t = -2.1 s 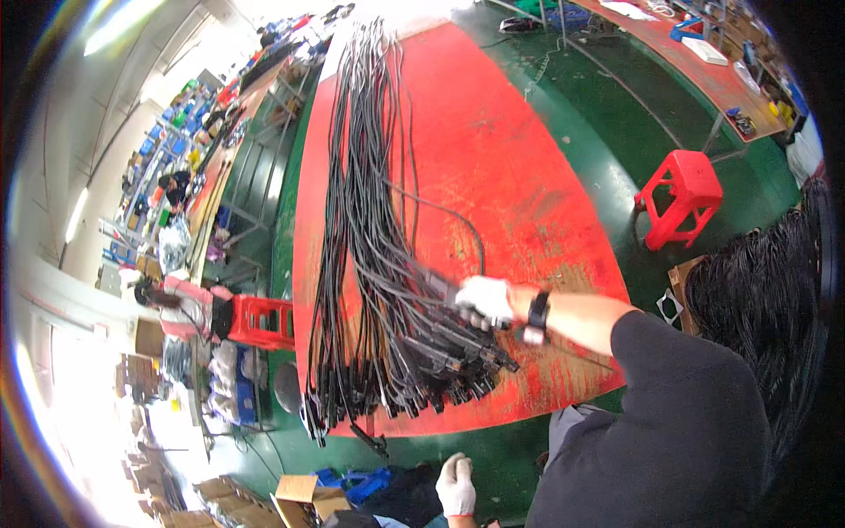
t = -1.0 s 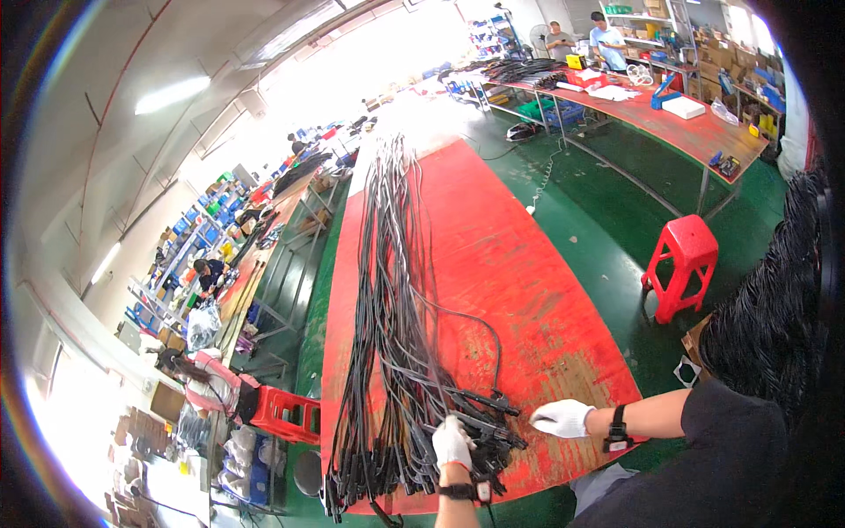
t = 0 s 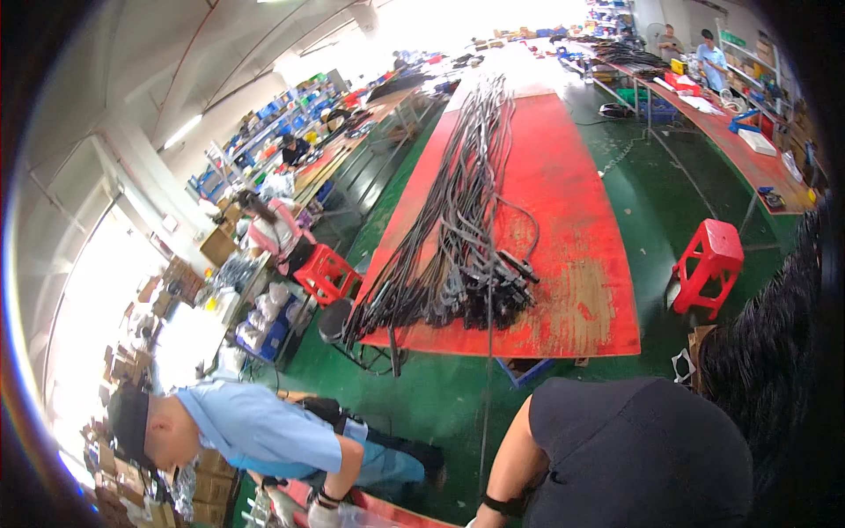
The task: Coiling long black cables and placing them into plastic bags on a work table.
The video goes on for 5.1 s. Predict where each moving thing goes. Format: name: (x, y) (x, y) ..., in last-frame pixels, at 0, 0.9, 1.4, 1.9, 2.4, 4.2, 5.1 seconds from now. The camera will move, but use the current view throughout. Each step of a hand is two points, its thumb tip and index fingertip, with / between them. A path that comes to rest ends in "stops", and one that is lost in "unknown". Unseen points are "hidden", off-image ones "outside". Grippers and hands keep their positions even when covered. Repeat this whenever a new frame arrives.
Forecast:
long black cable: (487, 396) outside outside outside outside outside outside
left hand: (349, 468)/(360, 468) outside outside outside outside outside outside
right hand: outside outside outside outside (500, 438)/(490, 444) (508, 522)/(504, 523) (480, 418)/(466, 423)

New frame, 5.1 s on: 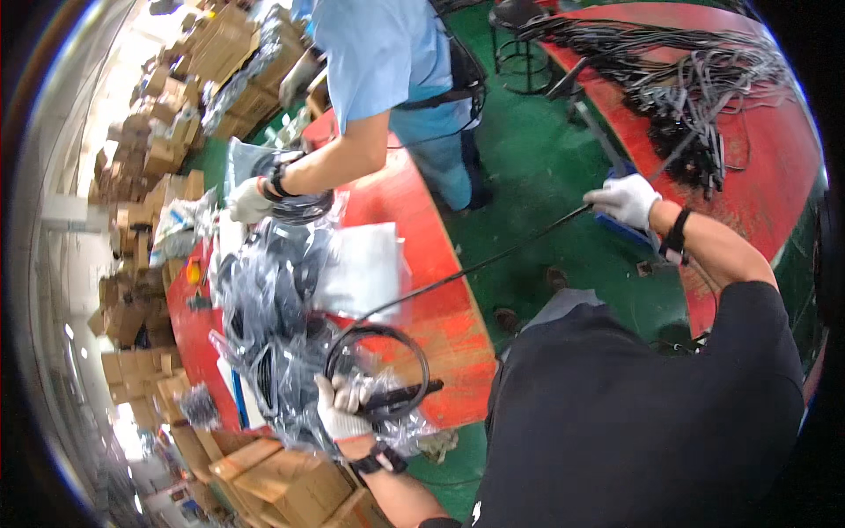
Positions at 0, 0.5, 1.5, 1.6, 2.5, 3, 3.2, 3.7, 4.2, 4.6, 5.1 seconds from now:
long black cable: (378, 371) (381, 304) (383, 354) (369, 348) (473, 238) (515, 304) (466, 344) (364, 347) (568, 269) (485, 342) (360, 354)
left hand: (311, 379)/(334, 388) (309, 312)/(340, 310) (319, 371)/(332, 377) (311, 365)/(327, 369) (424, 237)/(442, 245) (509, 305)/(501, 313) (416, 346)/(415, 370) (324, 356)/(337, 364) (552, 261)/(553, 260) (447, 362)/(443, 371) (306, 374)/(319, 376)
right hand: (600, 207)/(585, 197) (555, 340)/(537, 329) (590, 237)/(570, 230) (577, 299)/(553, 295) (523, 287)/(516, 277) (503, 292)/(491, 276) (450, 286)/(440, 277) (565, 306)/(551, 296) (562, 255)/(552, 237) (640, 180)/(633, 165) (519, 325)/(517, 314)

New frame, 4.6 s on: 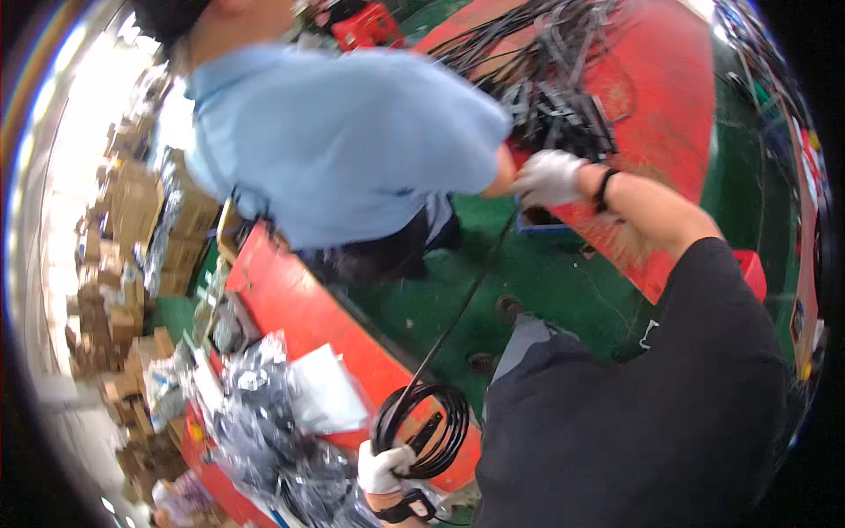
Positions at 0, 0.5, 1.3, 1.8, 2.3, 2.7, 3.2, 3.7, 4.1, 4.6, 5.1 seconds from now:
long black cable: (421, 429) (341, 461) (356, 393) (393, 347) (460, 372) (371, 461) (370, 413) (372, 367) (399, 331) (467, 284) (487, 329)
left hand: (400, 452)/(402, 459) (311, 485)/(320, 484) (298, 407)/(312, 414) (340, 341)/(360, 347) (416, 370)/(440, 375) (325, 485)/(339, 484) (312, 429)/(329, 432) (302, 378)/(322, 382) (338, 326)/(354, 340) (423, 274)/(461, 287) (449, 300)/(474, 309)
right hand: (527, 205)/(516, 191) (457, 395)/(454, 385) (497, 353)/(495, 346) (469, 369)/(468, 356) (429, 349)/(417, 340) (492, 259)/(478, 251) (481, 350)/(476, 340) (522, 327)/(515, 316) (534, 354)/(525, 346) (489, 342)/(490, 337) (459, 310)/(447, 300)

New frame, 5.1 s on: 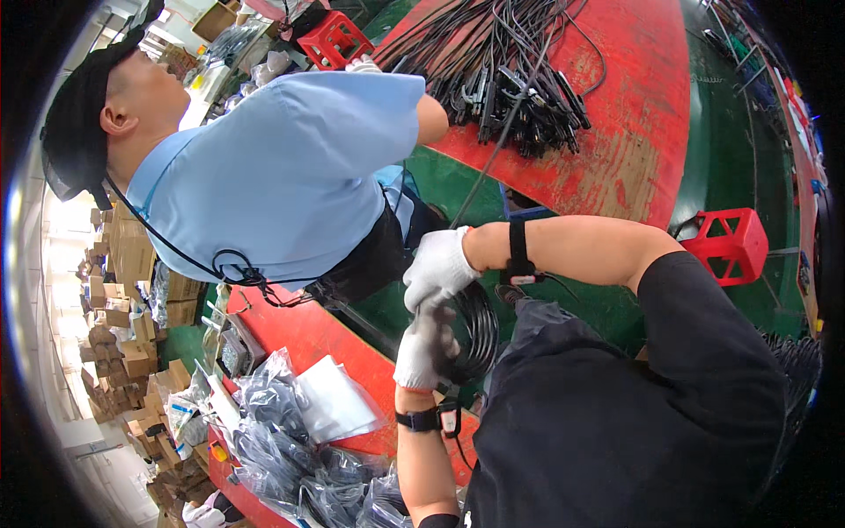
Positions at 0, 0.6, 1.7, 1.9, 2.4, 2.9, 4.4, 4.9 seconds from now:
long black cable: (462, 330) (366, 436) (489, 302) (460, 334) (342, 450) (375, 372) (376, 453) (381, 462)
left hand: (417, 308)/(448, 311) (321, 466)/(335, 456) (478, 328)/(470, 312) (431, 361)/(433, 351) (323, 488)/(324, 479) (355, 376)/(366, 384) (380, 474)/(377, 460) (387, 477)/(386, 464)
right hand: (431, 315)/(420, 306) (500, 314)/(491, 311) (457, 298)/(449, 271) (486, 223)/(476, 216) (502, 310)/(488, 307) (510, 361)/(501, 354) (432, 362)/(419, 370) (418, 456)/(391, 439)

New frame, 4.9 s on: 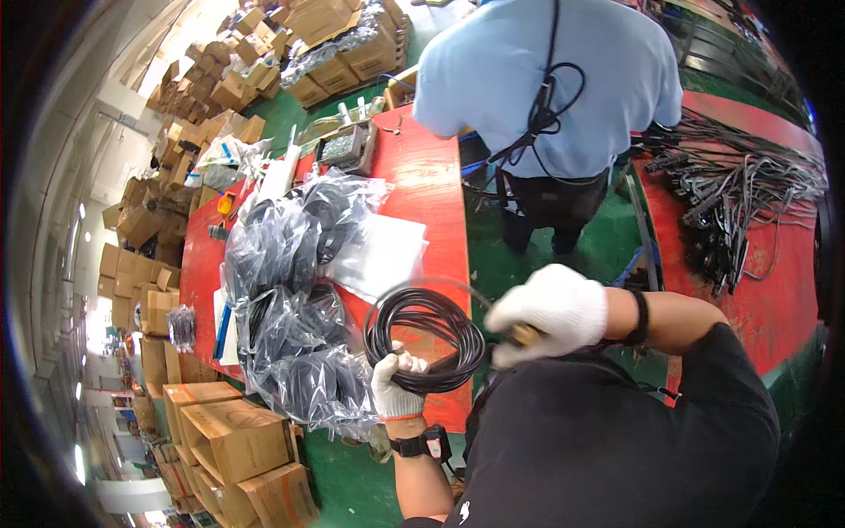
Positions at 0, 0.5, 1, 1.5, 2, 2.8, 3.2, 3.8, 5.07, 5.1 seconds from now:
long black cable: (424, 339) (457, 321) (469, 344) (432, 336) (458, 344) (454, 344) (455, 347) (463, 357) (473, 368) (473, 368)
left hand: (388, 357)/(398, 346) (461, 342)/(458, 324) (466, 352)/(458, 335) (458, 350)/(449, 336) (467, 357)/(461, 347) (402, 324)/(377, 322) (411, 329)/(384, 323) (423, 332)/(400, 326) (390, 313)/(388, 311) (387, 316)/(386, 313)
right hand: (502, 362)/(495, 327) (464, 326)/(469, 327) (468, 356)/(469, 349) (425, 300)/(430, 313) (451, 330)/(459, 306) (440, 324)/(434, 304) (441, 322)/(439, 303) (453, 329)/(456, 313) (411, 289)/(419, 297) (406, 288)/(412, 299)

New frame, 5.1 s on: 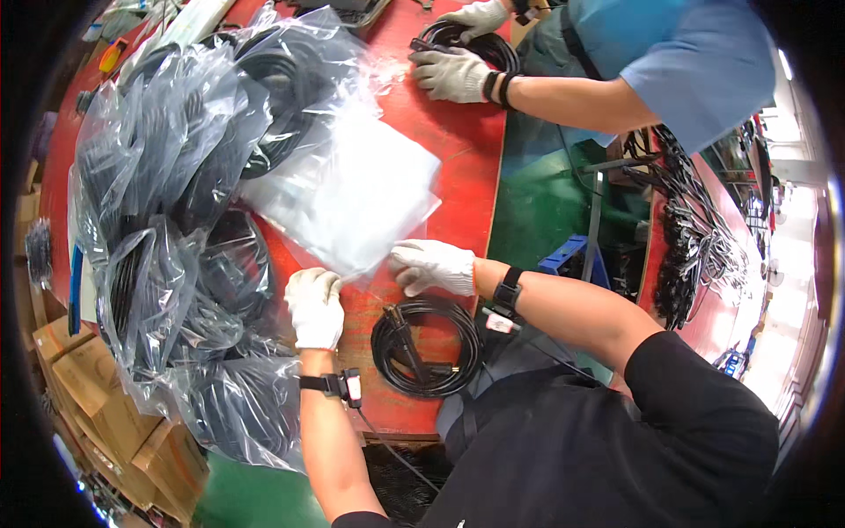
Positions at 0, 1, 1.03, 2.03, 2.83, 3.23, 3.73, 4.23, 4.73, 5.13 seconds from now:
clear plastic bag: (357, 211) (343, 220) (344, 219) (353, 237) (359, 293) (357, 300) (373, 297) (366, 300) (374, 311) (377, 308)
left hand: (338, 284)/(335, 279) (322, 271)/(317, 269) (321, 271)/(317, 268) (324, 297)/(319, 308) (357, 354)/(363, 354) (345, 344)/(368, 338) (372, 355)/(376, 350) (349, 345)/(357, 353) (361, 363)/(365, 364) (361, 362)/(365, 363)
right hand: (391, 255)/(386, 265) (373, 266)/(384, 261) (379, 270)/(392, 265) (414, 217)/(426, 216) (395, 316)/(406, 312) (406, 279)/(413, 293) (421, 297)/(414, 293) (419, 297)/(421, 291) (429, 289)/(426, 283) (434, 291)/(428, 283)

